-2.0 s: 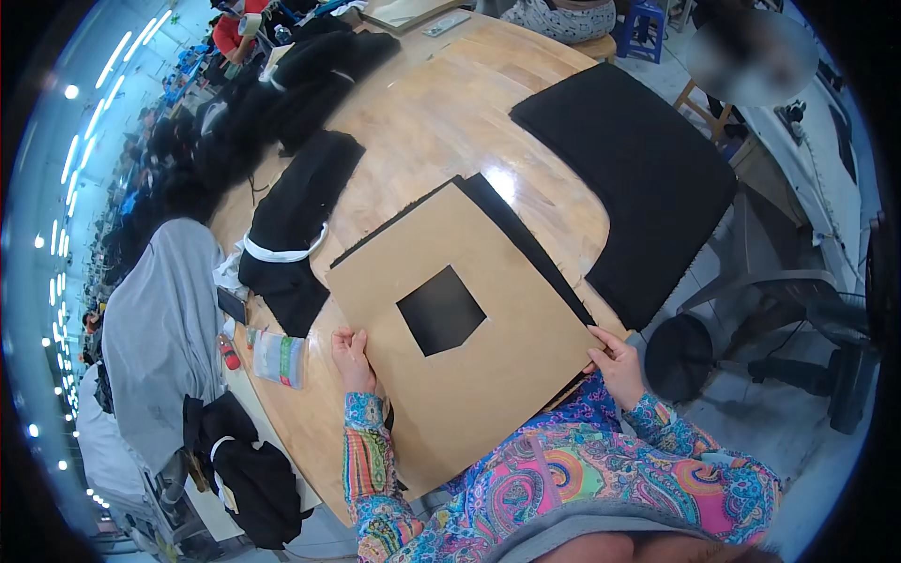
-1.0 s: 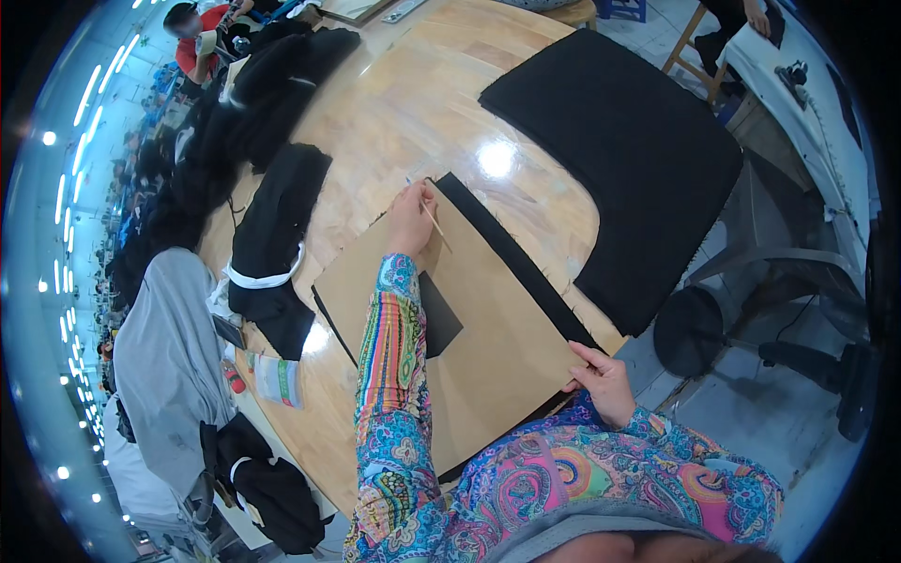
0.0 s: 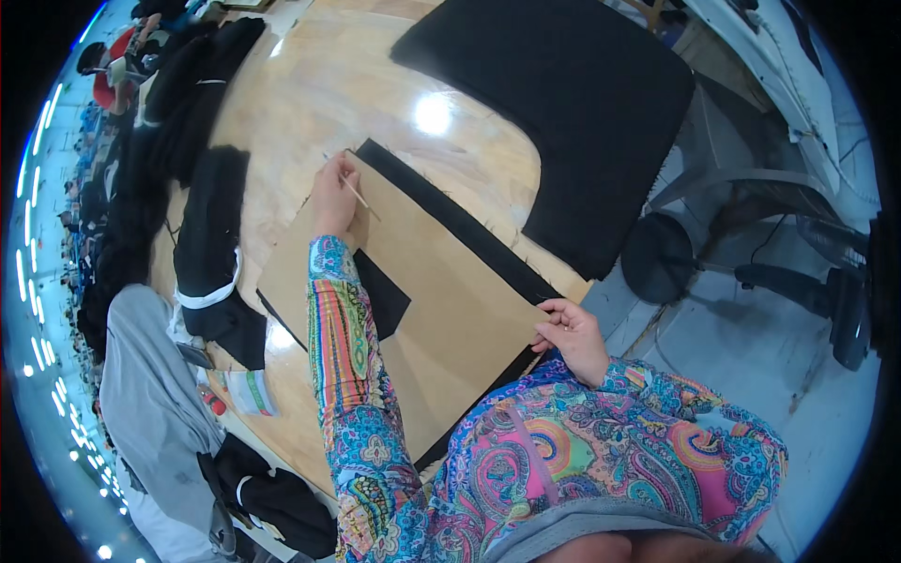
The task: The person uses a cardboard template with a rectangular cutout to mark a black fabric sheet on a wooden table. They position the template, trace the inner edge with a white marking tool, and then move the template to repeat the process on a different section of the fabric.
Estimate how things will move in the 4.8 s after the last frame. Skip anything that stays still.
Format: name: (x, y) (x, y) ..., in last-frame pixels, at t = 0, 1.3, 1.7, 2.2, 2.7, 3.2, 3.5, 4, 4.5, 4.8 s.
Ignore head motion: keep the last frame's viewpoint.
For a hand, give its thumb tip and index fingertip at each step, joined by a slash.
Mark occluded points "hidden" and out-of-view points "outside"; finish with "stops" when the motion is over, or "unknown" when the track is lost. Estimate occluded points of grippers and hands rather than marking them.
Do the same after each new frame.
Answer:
thin white marking pen: (355, 191) (358, 190) (364, 188) (374, 183) (310, 240) (331, 263) (342, 259) (351, 255) (344, 256) (309, 310)
left hand: (352, 172)/(347, 160) (358, 169)/(352, 165) (362, 168)/(355, 166) (364, 165)/(359, 159) (315, 228)/(329, 216) (348, 248)/(347, 243) (359, 247)/(358, 246) (366, 246)/(361, 245) (360, 248)/(358, 248) (325, 290)/(325, 292)
right hand: (540, 324)/(536, 306) (547, 319)/(536, 310) (517, 297)/(520, 289) (432, 242)/(404, 218) (447, 251)/(395, 216) (437, 245)/(388, 217) (426, 242)/(382, 224) stops

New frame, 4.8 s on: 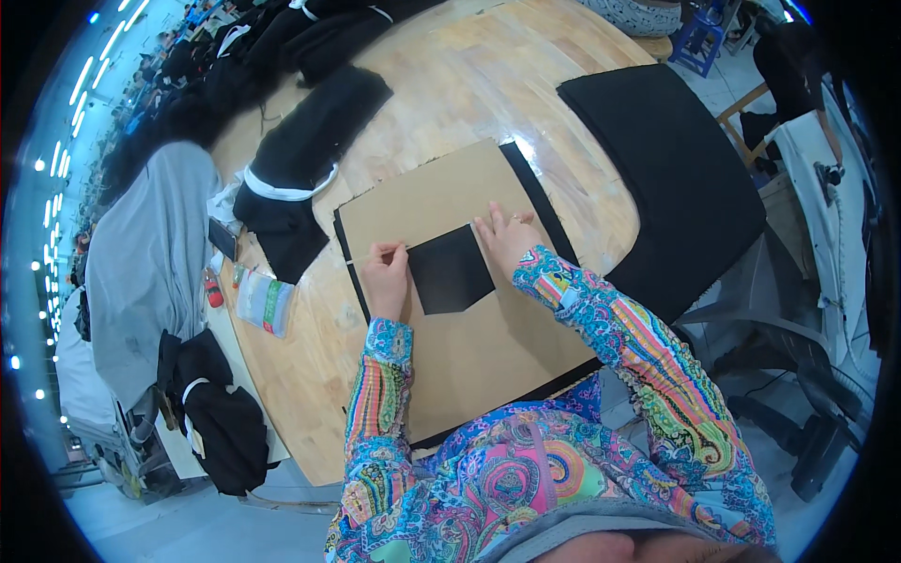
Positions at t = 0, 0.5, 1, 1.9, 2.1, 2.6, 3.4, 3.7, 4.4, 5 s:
thin white marking pen: (377, 255) (381, 260) (368, 257) (375, 259) (374, 258) (384, 267) (404, 322) (407, 325) (428, 321) (425, 322)
left hand: (404, 246)/(400, 248) (401, 250)/(398, 251) (393, 251)/(391, 251) (397, 252)/(393, 252) (394, 253)/(391, 254) (402, 260)/(398, 260) (418, 312)/(414, 311) (420, 318)/(416, 317) (451, 315)/(450, 313) (443, 314)/(442, 315)
right hand: (514, 251)/(481, 217) (532, 270)/(484, 216) (517, 250)/(481, 219) (518, 249)/(481, 219) (521, 249)/(482, 219) (537, 283)/(484, 215) (536, 279)/(482, 214) (538, 282)/(482, 213) (539, 282)/(483, 213) (526, 263)/(482, 215)

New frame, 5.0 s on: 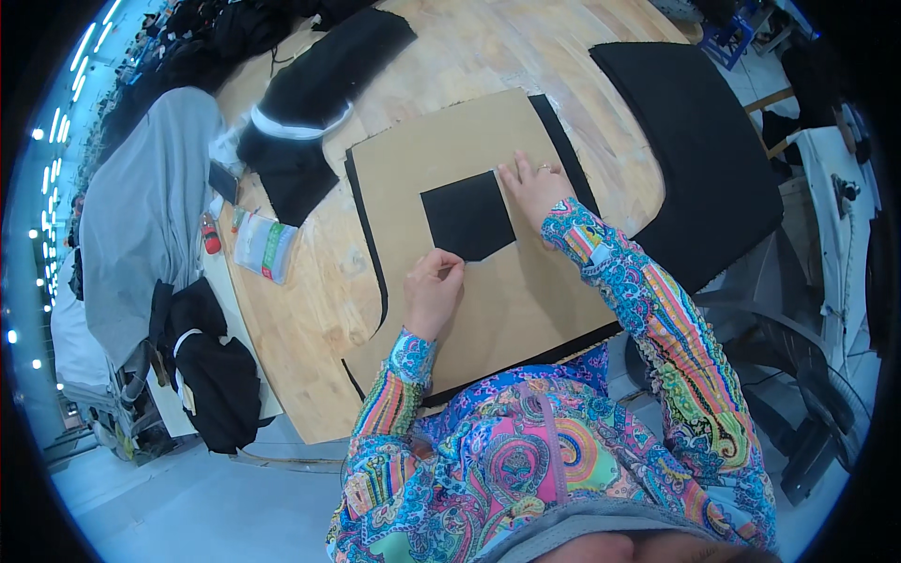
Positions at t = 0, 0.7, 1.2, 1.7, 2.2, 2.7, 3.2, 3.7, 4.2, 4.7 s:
thin white marking pen: (436, 272) (397, 269) (406, 272) (487, 257) (482, 261) (452, 278) (447, 281) (443, 282) (438, 264) (466, 185)
left hand: (456, 264)/(455, 265) (426, 262)/(426, 263) (433, 263)/(431, 263) (504, 251)/(502, 247) (498, 255)/(496, 252) (470, 269)/(471, 266) (469, 267)/(469, 265) (468, 271)/(467, 267) (464, 251)/(464, 249) (484, 177)/(482, 175)
right hand: (548, 219)/(505, 165) (536, 197)/(506, 167) (536, 199)/(502, 169) (534, 204)/(500, 168) (541, 214)/(501, 165) (543, 211)/(502, 165) (554, 226)/(502, 164) (559, 234)/(503, 165) (557, 235)/(503, 165) (527, 201)/(498, 171)

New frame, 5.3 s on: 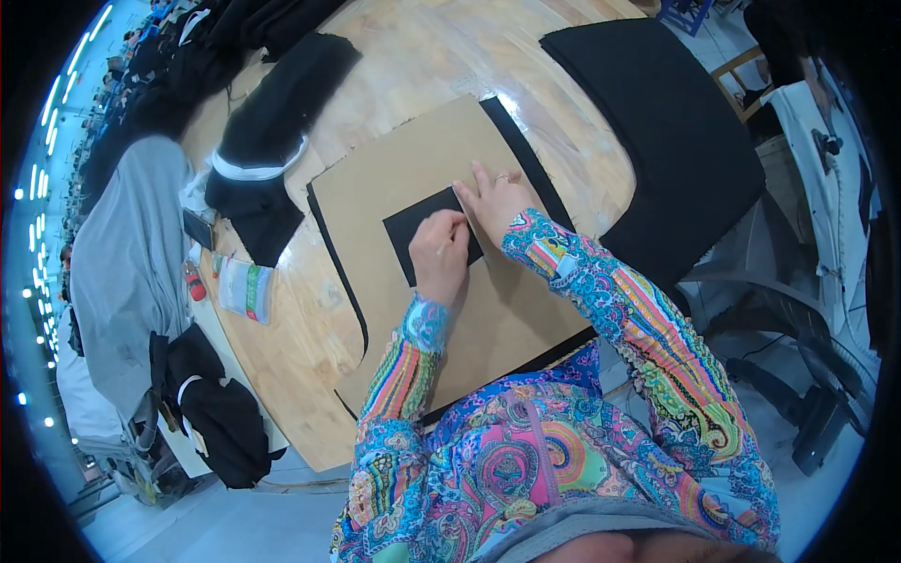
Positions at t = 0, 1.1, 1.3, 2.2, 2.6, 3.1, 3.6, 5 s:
brown cardboard template with cutout: (446, 262) (446, 262) (446, 262) (446, 262) (446, 262) (446, 262) (447, 266) (400, 333)
thin white marking pen: (448, 232) (426, 199) (455, 244) (417, 192) (439, 215) (350, 303) (386, 293) (329, 293)
left hand: (461, 223)/(459, 220) (447, 197)/(443, 195) (469, 240)/(465, 238) (442, 184)/(437, 187) (457, 214)/(451, 215) (357, 292)/(353, 288) (387, 273)/(374, 267) (347, 286)/(332, 281)
right hand: (490, 213)/(459, 183) (493, 212)/(459, 180) (491, 214)/(459, 182) (494, 210)/(460, 179) (495, 213)/(459, 180) (518, 224)/(480, 192) (531, 243)/(517, 177) (478, 336)/(423, 304)

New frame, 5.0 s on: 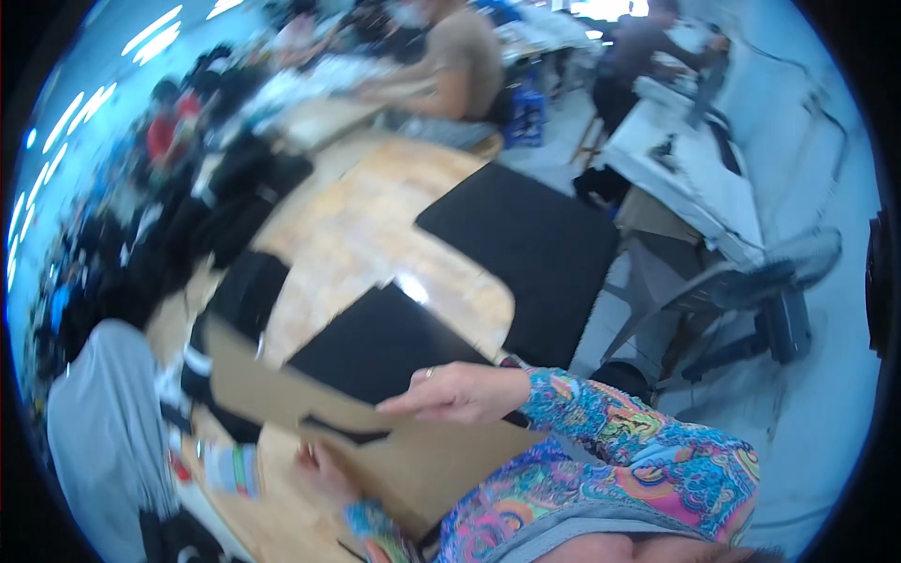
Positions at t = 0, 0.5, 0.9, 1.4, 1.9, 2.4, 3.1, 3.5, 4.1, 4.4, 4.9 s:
brown cardboard template with cutout: (373, 443) (233, 442) (264, 457) (277, 456) stops
thin white marking pen: (310, 456) (346, 469) (378, 478) (421, 488) (395, 490) (360, 479) (309, 367) (278, 253) (468, 262) (548, 328) (529, 376)
black fabric sheet: (394, 359) (394, 359) (394, 359) (394, 359) (394, 359) (419, 407) (593, 362) (472, 245) (504, 190) (530, 229) (537, 249)
left hand: (323, 447)/(309, 446) (327, 464)/(318, 460) (402, 487)/(391, 477) (435, 510)/(435, 501) (415, 505)/(411, 502) (397, 488)/(389, 489) outside (302, 254)/(293, 266) (486, 277)/(489, 274) (547, 324)/(549, 324) (542, 381)/(531, 374)
right hand: (424, 422)/(381, 408) (482, 427)/(468, 398) (499, 447)/(478, 431) (488, 438)/(475, 427) (485, 439)/(471, 424) (456, 439)/(443, 432) (615, 320)/(615, 307) (499, 127)/(501, 119) (575, 151)/(563, 142) (598, 212)/(592, 203) (627, 222)/(624, 215)

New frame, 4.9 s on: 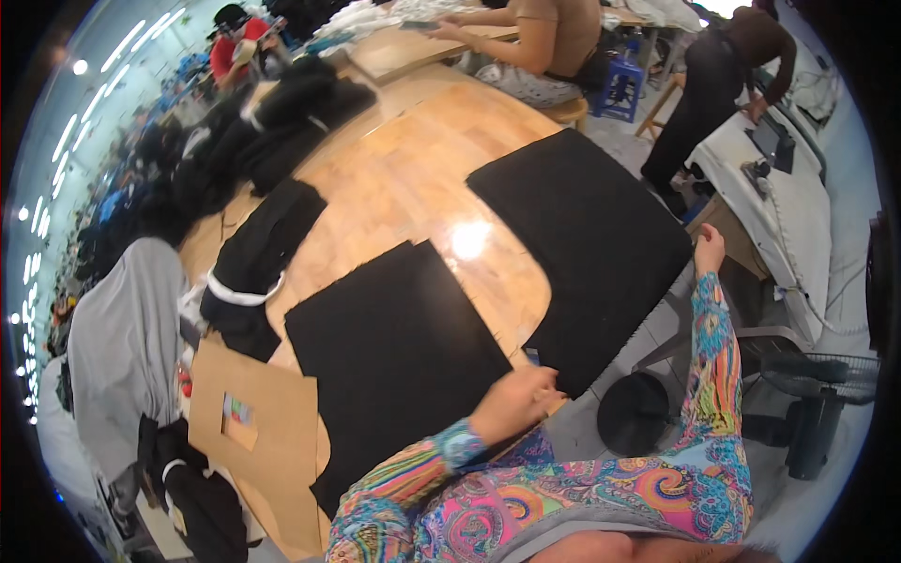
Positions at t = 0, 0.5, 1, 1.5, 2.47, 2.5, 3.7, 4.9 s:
thin white marking pen: (542, 387) (331, 466) (343, 476) (334, 487) (332, 343) (333, 345) hidden (261, 470)
left hand: (554, 396)/(545, 386) (338, 457)/(328, 460) (345, 466)/(339, 471) (337, 477)/(332, 483) (323, 332)/(318, 327) (327, 335)/(321, 330) (367, 526)/(355, 519) (264, 463)/(253, 468)
right hand: (702, 236)/(702, 226) (471, 337)/(465, 320) (387, 377)/(383, 341) (373, 385)/(367, 347) (413, 427)/(408, 389) (413, 427)/(408, 389) (435, 416)/(431, 373) (497, 420)/(498, 399)

